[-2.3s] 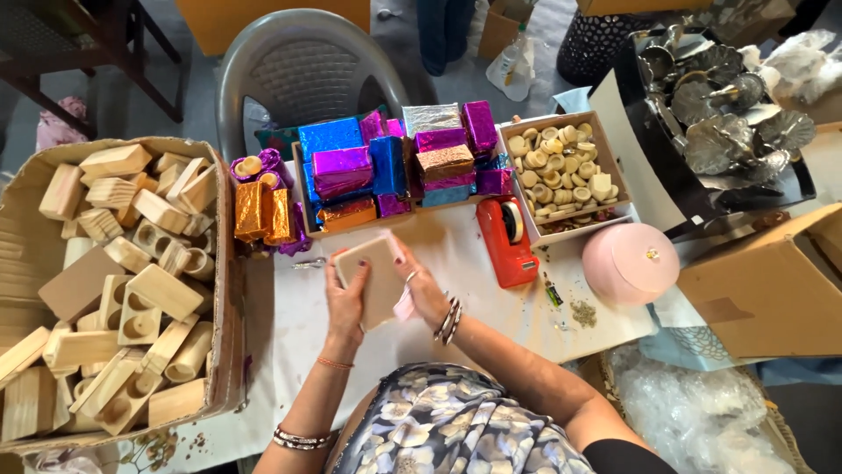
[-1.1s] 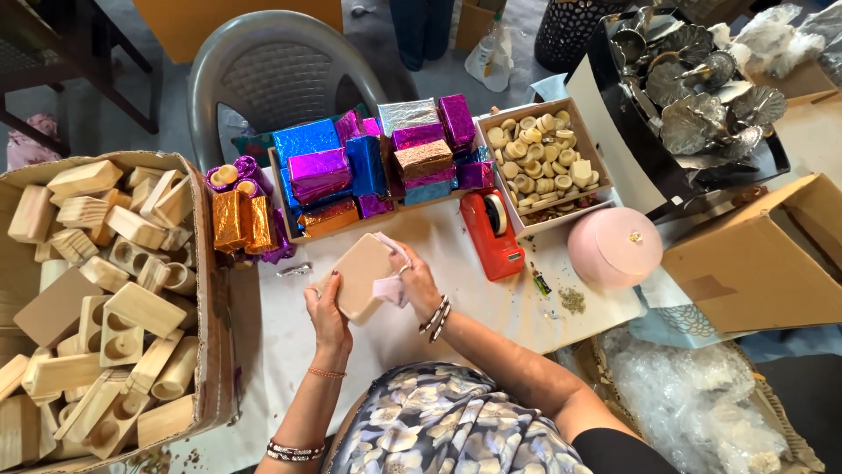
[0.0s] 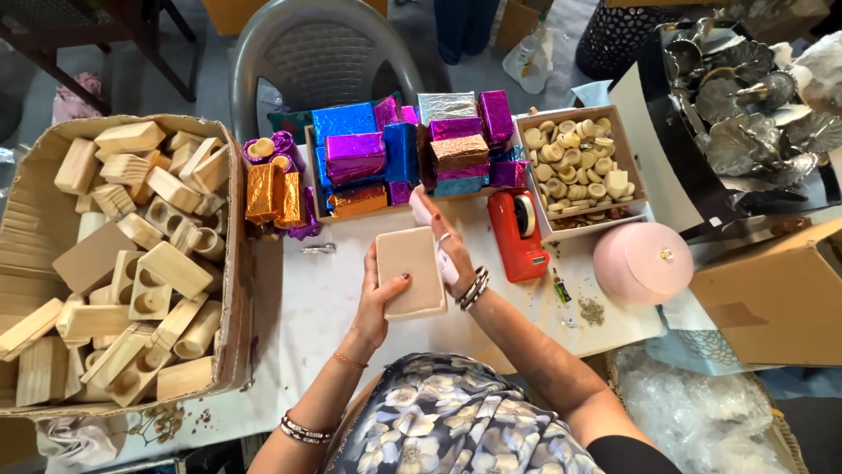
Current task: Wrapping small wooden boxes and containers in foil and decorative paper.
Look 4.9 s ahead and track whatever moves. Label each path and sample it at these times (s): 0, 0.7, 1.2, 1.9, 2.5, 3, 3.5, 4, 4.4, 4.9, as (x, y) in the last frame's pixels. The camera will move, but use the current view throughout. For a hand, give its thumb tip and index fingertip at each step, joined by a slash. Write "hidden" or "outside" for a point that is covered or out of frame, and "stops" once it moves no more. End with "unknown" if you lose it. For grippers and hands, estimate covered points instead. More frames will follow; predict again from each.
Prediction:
hinged wooden box: (409, 273) (405, 253) (385, 265) (390, 267) (414, 266) (402, 276) (412, 280) (393, 261) (414, 277) (399, 262)
pale pink cloth: (439, 250) (448, 254) (421, 273) (414, 288) (462, 264) (430, 277) (440, 263) (420, 296) (452, 266) (432, 288)
left hand: (403, 278)/(379, 238) (360, 257)/(359, 255) (367, 262)/(360, 255) (385, 271)/(364, 250) (364, 263)/(363, 246) (375, 265)/(368, 252) (393, 273)/(391, 263) (380, 264)/(361, 256) (390, 272)/(388, 259) (353, 260)/(365, 256)
right hand: (436, 217)/(420, 198) (438, 218)/(424, 217) (424, 241)/(410, 227) (414, 260)/(412, 236) (448, 248)/(430, 234) (429, 255)/(421, 235) (440, 236)/(427, 230) (413, 280)/(416, 248) (440, 250)/(425, 240) (429, 256)/(421, 237)

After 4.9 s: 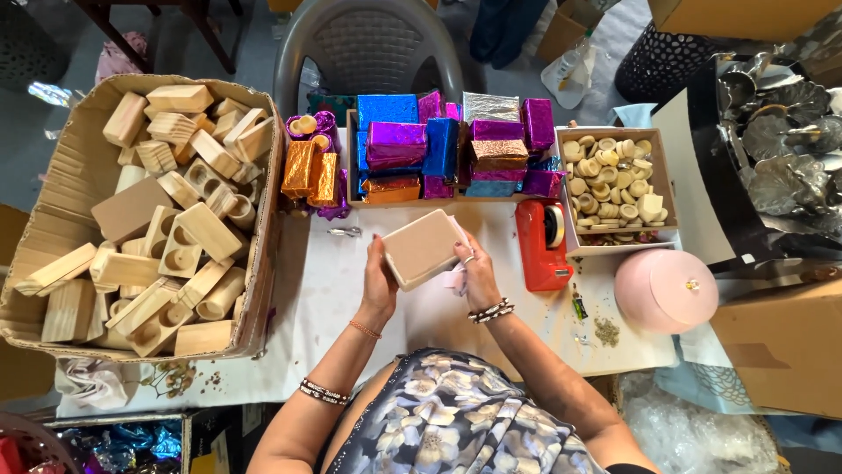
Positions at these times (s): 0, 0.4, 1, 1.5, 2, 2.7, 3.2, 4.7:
hinged wooden box: (425, 249) (422, 262) (424, 282) (421, 274) (433, 285) (426, 251) (412, 242) (405, 246)
pale pink cloth: (455, 278) (458, 263) (422, 227) (434, 232) (425, 223) (448, 283) (436, 283) (463, 298)
left hand: (381, 241)/(391, 239) (392, 252)/(429, 252) (412, 263)/(438, 266) (413, 262)/(437, 261) (417, 265)/(441, 265) (401, 247)/(406, 225) (400, 234)/(381, 210) (383, 242)/(370, 231)
right hand: (456, 246)/(450, 227) (456, 239)/(451, 225) (421, 268)/(416, 240) (428, 266)/(441, 229) (430, 239)/(424, 237) (448, 247)/(438, 235) (431, 259)/(436, 226) (464, 279)/(471, 263)

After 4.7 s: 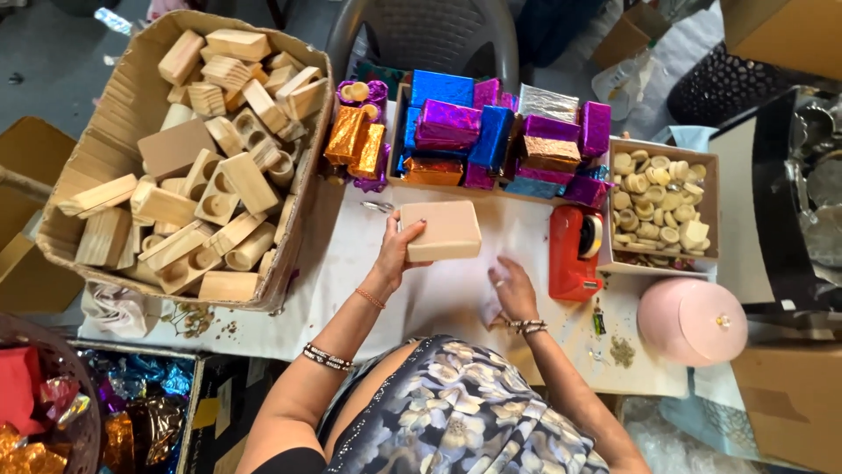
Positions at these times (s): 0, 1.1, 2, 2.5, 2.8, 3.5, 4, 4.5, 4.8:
hinged wooden box: (441, 230) (464, 280) (464, 257) (460, 265) (464, 259) (470, 268) (473, 241) (480, 253) (477, 253)
pale pink cloth: (492, 292) (522, 298) stops
small round wooden cup: hidden hidden hidden (464, 283) (464, 283) (464, 283) (464, 283) (481, 257) (491, 272)
left hand: (421, 222)/(407, 210) (463, 254)/(464, 229) (464, 257)/(454, 211) (455, 253)/(455, 219) (435, 243)/(452, 216) (433, 240)/(459, 229) (430, 238)/(443, 207) (448, 254)/(456, 213) (440, 253)/(446, 211)
right hand: (491, 273)/(499, 259) (462, 282)/(491, 240) (472, 272)/(484, 240) (483, 275)/(488, 240) (507, 270)/(487, 243) (510, 259)/(494, 243) (520, 258)/(515, 253) (484, 274)/(483, 262) (497, 304)/(501, 284)

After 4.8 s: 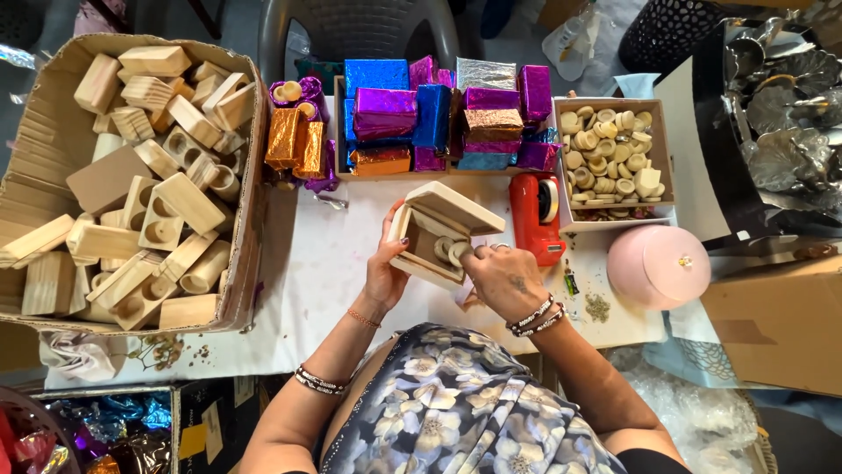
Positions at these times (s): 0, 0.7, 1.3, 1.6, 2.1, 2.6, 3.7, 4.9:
hinged wooden box: (441, 237) (439, 236) (427, 240) (439, 249) (418, 243) (393, 240) stops
left hand: (403, 243)/(404, 199) (392, 234)/(405, 200) (364, 219)/(405, 206) (419, 254)/(407, 207) (406, 269)/(403, 243) (392, 294)/(378, 251) (387, 323)/(363, 266) outside
right hand: (470, 284)/(470, 264) (480, 236)/(504, 206) (453, 270)/(440, 233) (453, 273)/(456, 232) (438, 262)/(425, 235) (454, 287)/(455, 250) (475, 271)/(463, 250) (424, 241)/(425, 225)

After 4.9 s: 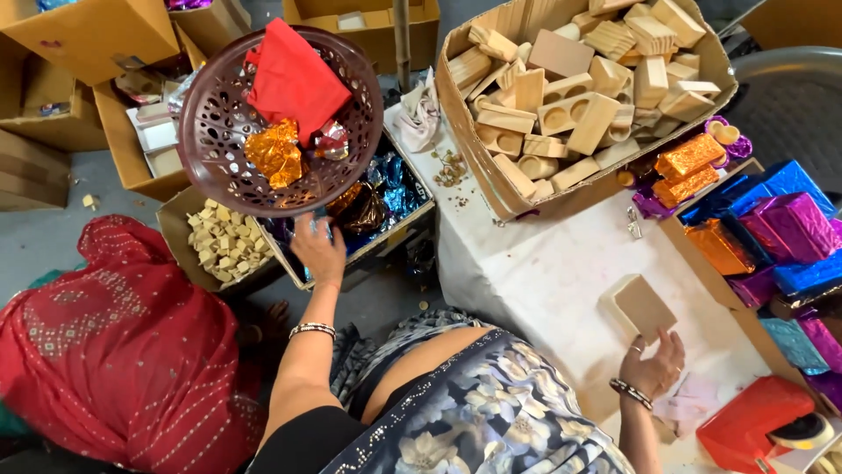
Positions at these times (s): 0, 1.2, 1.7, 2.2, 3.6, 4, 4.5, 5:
blue and silver foil sheet: hidden hidden hidden hidden (358, 238) (337, 248) (359, 245) (466, 239)
light blue foil piece: (313, 234) (350, 243) (322, 245) (324, 254) (386, 222) (398, 212) (391, 213) (374, 218)
orange foil piece: (350, 204) (399, 230) (366, 224) (368, 218) (350, 230) stops
left hand: (331, 226)/(317, 218) (392, 262)/(397, 252) (372, 251)/(366, 236) (374, 227)/(360, 224) (351, 250)/(346, 240) (308, 256)/(309, 248) (336, 239)/(335, 233) (391, 244)/(382, 224)
right hand: (642, 338)/(660, 331) (474, 291)/(467, 271) (440, 290)/(431, 272) (458, 297)/(454, 281) (397, 230)/(393, 211) (407, 235)/(409, 231) (396, 246)/(401, 206) (498, 225)/(492, 221)

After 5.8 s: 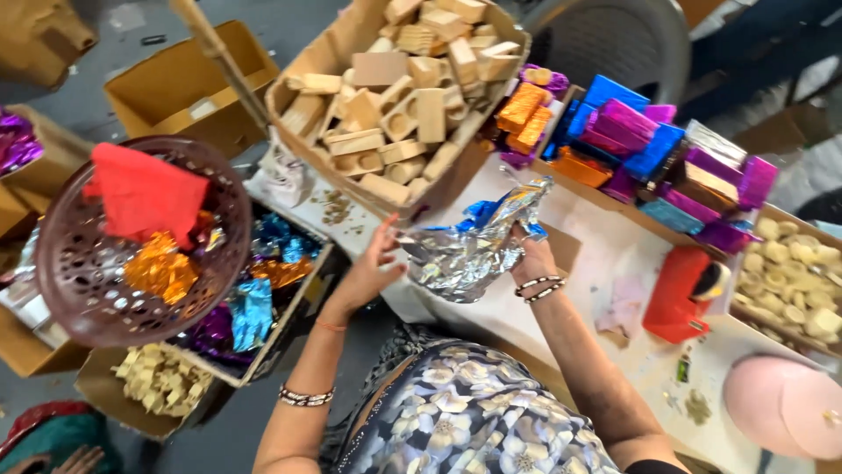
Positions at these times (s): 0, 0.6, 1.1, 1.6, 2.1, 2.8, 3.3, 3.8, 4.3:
blue and silver foil sheet: (467, 246) (529, 258) (600, 298) (618, 298) (586, 286) (587, 260) (609, 264) (592, 270) (590, 273)
left hand: (402, 262)/(397, 219) (466, 243)/(455, 217) (615, 282)/(609, 269) (634, 256)/(621, 252) (568, 259)/(570, 225) (584, 244)/(571, 246) (579, 254)/(578, 247) (574, 246)/(567, 244) (587, 253)/(592, 244)
right hand: (515, 222)/(506, 212) (592, 252)/(589, 251) (646, 275)/(644, 271) (672, 290)/(656, 298) (637, 277)/(628, 276) (599, 273)/(606, 266) (597, 268)/(602, 264) stops

